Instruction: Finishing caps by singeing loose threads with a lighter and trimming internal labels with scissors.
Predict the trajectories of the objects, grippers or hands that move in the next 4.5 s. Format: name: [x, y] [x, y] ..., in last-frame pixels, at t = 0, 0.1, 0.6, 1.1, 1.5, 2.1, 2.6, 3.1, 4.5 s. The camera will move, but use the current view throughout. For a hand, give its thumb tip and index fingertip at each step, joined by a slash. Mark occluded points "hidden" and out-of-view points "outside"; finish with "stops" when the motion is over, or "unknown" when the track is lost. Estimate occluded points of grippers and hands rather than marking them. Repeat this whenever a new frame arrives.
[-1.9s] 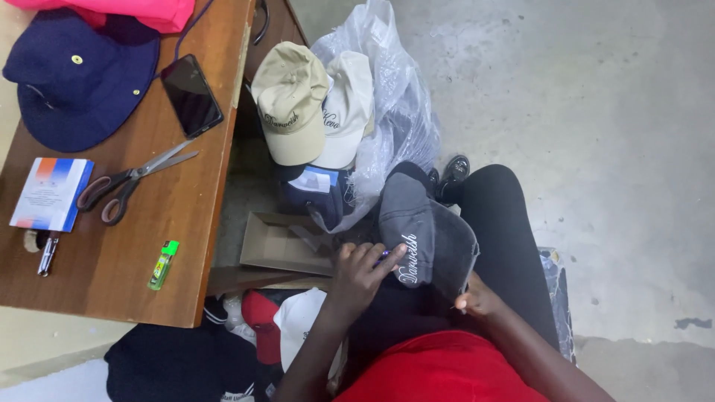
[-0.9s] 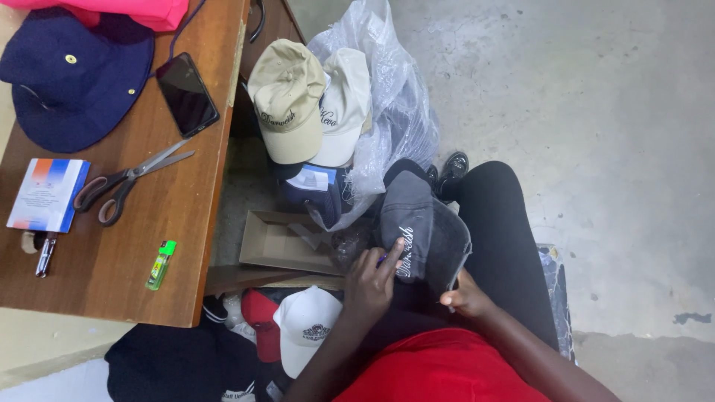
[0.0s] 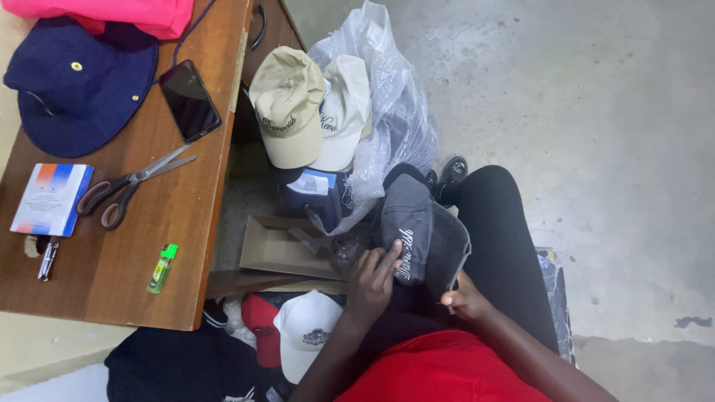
purple thread snips: [380, 256] [380, 255] [381, 254] [371, 245] [364, 253] [234, 260] [160, 285] stops
green lighter: [162, 269] [162, 269] [162, 269] [162, 269] [162, 269] [162, 269] [155, 254] [140, 253] [396, 262]
left hand: [401, 259]/[402, 240] [401, 259]/[402, 241] [397, 265]/[402, 246] [385, 258]/[402, 247] [383, 260]/[396, 247] [268, 251]/[258, 235] [170, 260]/[165, 248] [157, 266]/[140, 247] [391, 254]/[397, 270]
right hand: [437, 297]/[424, 251] [437, 298]/[423, 250] [444, 299]/[423, 255] [450, 296]/[423, 258] [451, 302]/[423, 266] [456, 299]/[436, 255] [458, 294]/[436, 256] [454, 316]/[432, 265] [434, 319]/[429, 263]

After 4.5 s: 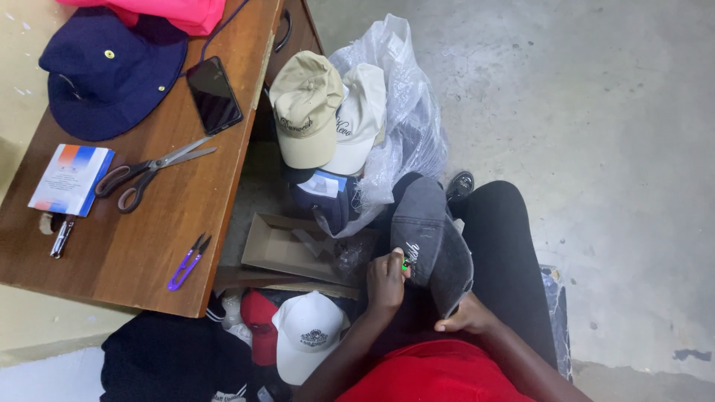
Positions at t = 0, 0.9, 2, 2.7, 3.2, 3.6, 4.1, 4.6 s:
grey embroidered baseball cap: [431, 243] [430, 243] [435, 241] [442, 232] [457, 236] [428, 237] [453, 228] [447, 233]
purple thread snips: [189, 262] [189, 262] [189, 262] [189, 262] [189, 262] [142, 266] [147, 259] [147, 259]
green lighter: [403, 266] [401, 262] hidden [409, 308] [273, 251] [167, 252] [408, 272] [410, 264]
left hand: [399, 257]/[404, 274] [393, 246]/[405, 274] [403, 248]/[402, 277] [412, 300]/[419, 319] [278, 250]/[256, 234] [179, 256]/[155, 249] [403, 259]/[406, 282] [404, 253]/[410, 272]
right hand: [436, 326]/[434, 271] [434, 327]/[432, 271] [446, 318]/[436, 269] [462, 295]/[441, 261] [470, 285]/[461, 249] [435, 313]/[444, 255] [461, 281]/[462, 250] [436, 296]/[453, 259]

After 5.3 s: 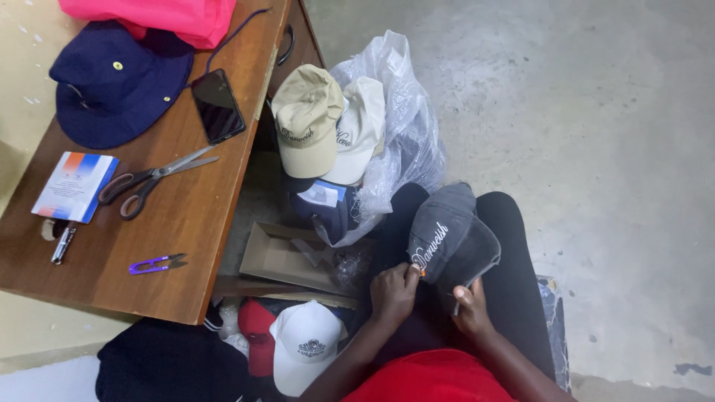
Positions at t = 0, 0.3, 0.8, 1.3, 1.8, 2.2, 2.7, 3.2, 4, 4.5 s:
grey embroidered baseball cap: [451, 238] [455, 236] [410, 262] [403, 261] [407, 252] [418, 248] [411, 246] [419, 244] [435, 238] [429, 241]
green lighter: [417, 270] [312, 239] [178, 253] [177, 266] stops
left hand: [413, 267]/[410, 282] [311, 251]/[310, 244] [220, 250]/[210, 243] [397, 260]/[405, 249] [391, 246]/[391, 248] [436, 286]/[418, 259] [402, 254]/[405, 254] [416, 257]/[414, 259] [410, 277]/[408, 262] [418, 276]/[412, 268]
right hand: [459, 289]/[461, 259] [422, 311]/[456, 258] [413, 307]/[399, 290] [410, 303]/[402, 295] [436, 263]/[436, 267] [443, 252]/[443, 247] [437, 261]/[435, 229] [413, 259]/[415, 249] [422, 230]/[424, 241] [408, 249]/[419, 256]

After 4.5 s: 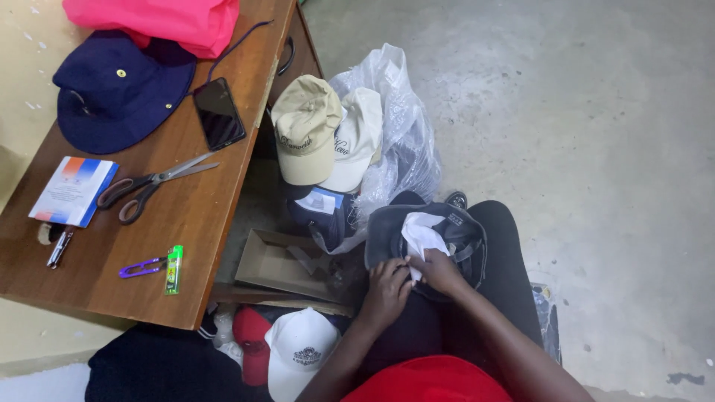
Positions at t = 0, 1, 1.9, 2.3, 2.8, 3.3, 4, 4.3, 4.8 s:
grey embroidered baseball cap: [427, 248] [411, 256] [413, 259] [416, 257] [421, 253] stops
large dark-handled scissors: [153, 181] [153, 181] [153, 201] [141, 243] [374, 324] [386, 315] [373, 310] [372, 297] [376, 297]
left hand: [415, 282]/[410, 274] [206, 207]/[202, 200] [132, 229]/[129, 217] [151, 299]/[156, 286] [369, 378]/[363, 385] [368, 366]/[375, 375] [365, 341]/[357, 348] [350, 325]/[339, 332] [362, 334]/[354, 341]
right hand: [406, 256]/[417, 263] [390, 271]/[394, 275] [395, 273]/[397, 281] [396, 271]/[400, 278] [405, 264]/[405, 270] [409, 265]/[411, 273] [402, 273]/[406, 280] [418, 253]/[432, 270] [422, 251]/[420, 254]

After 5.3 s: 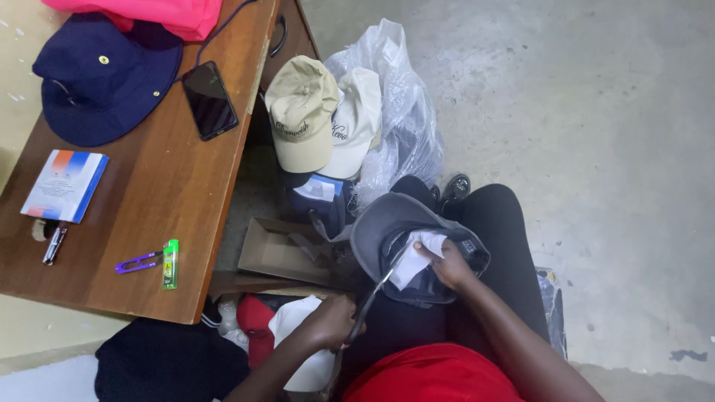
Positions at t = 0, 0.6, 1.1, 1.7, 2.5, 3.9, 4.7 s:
grey embroidered baseball cap: [419, 246] [419, 246] [417, 246] [417, 247] [413, 243] [426, 269] [423, 281]
large dark-handled scissors: [374, 294] [367, 302] [375, 292] [372, 288] [377, 282] [383, 222] [389, 241]
left hand: [359, 330]/[350, 335] [352, 338]/[345, 346] [364, 328]/[353, 338] [353, 319]/[342, 323] [352, 307]/[345, 307] [397, 253]/[373, 240] [374, 287]/[361, 280]
right hand: [416, 242]/[418, 247] [417, 241]/[416, 247] [414, 244]/[413, 247] [415, 252]/[416, 248] [410, 234]/[411, 236] [419, 249]/[415, 245] [425, 257]/[421, 258]

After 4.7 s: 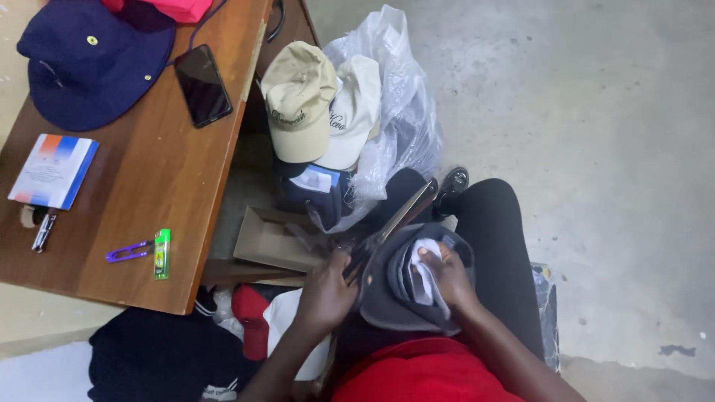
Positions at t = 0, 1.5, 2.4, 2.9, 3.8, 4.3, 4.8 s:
grey embroidered baseball cap: [416, 277] [414, 278] [424, 254] [360, 209] [416, 222] [414, 225] [412, 227]
large dark-handled scissors: [381, 237] [370, 299] [355, 287] [371, 232] [370, 285] [371, 288] [383, 266]
left hand: [365, 283]/[352, 275] [357, 330]/[343, 344] [329, 313]/[320, 317] [392, 255]/[383, 258] [356, 330]/[350, 333] [361, 327]/[356, 333] [372, 303]/[367, 312]
right hand: [417, 252]/[414, 253] [418, 256]/[414, 257] [429, 231]/[426, 226] [380, 244]/[378, 229] [403, 224]/[405, 218] [411, 228]/[407, 222] [403, 238]/[405, 231]

